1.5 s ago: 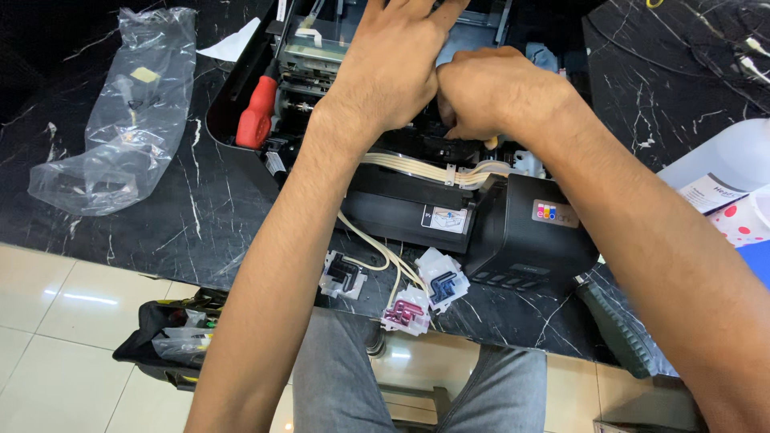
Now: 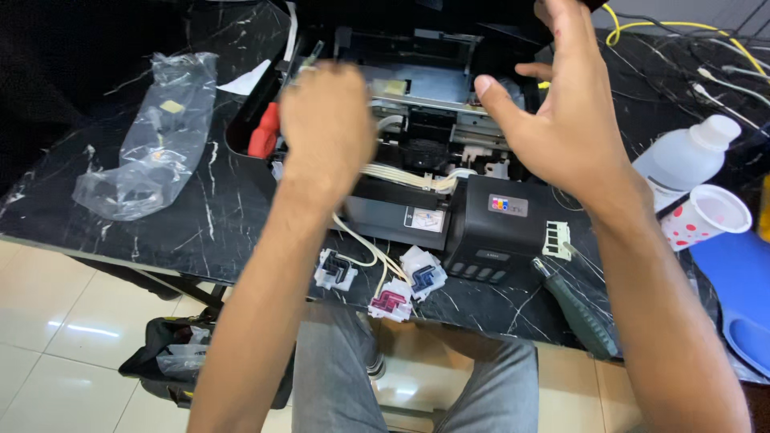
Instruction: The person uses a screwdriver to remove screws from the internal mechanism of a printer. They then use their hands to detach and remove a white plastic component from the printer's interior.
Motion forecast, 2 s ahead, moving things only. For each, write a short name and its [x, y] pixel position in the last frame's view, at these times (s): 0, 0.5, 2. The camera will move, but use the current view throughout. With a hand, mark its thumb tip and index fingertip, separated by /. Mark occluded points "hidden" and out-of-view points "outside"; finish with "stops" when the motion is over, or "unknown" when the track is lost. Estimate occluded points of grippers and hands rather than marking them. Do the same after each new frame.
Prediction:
black printer scanner lid: [445, 10] outside outside
red-handled screwdriver: [271, 114] [262, 126] [242, 65]
left hand: [354, 109]/[346, 72] [286, 99]/[281, 96] [259, 116]/[245, 79]
right hand: [486, 79]/outside [475, 31]/outside [420, 26]/outside

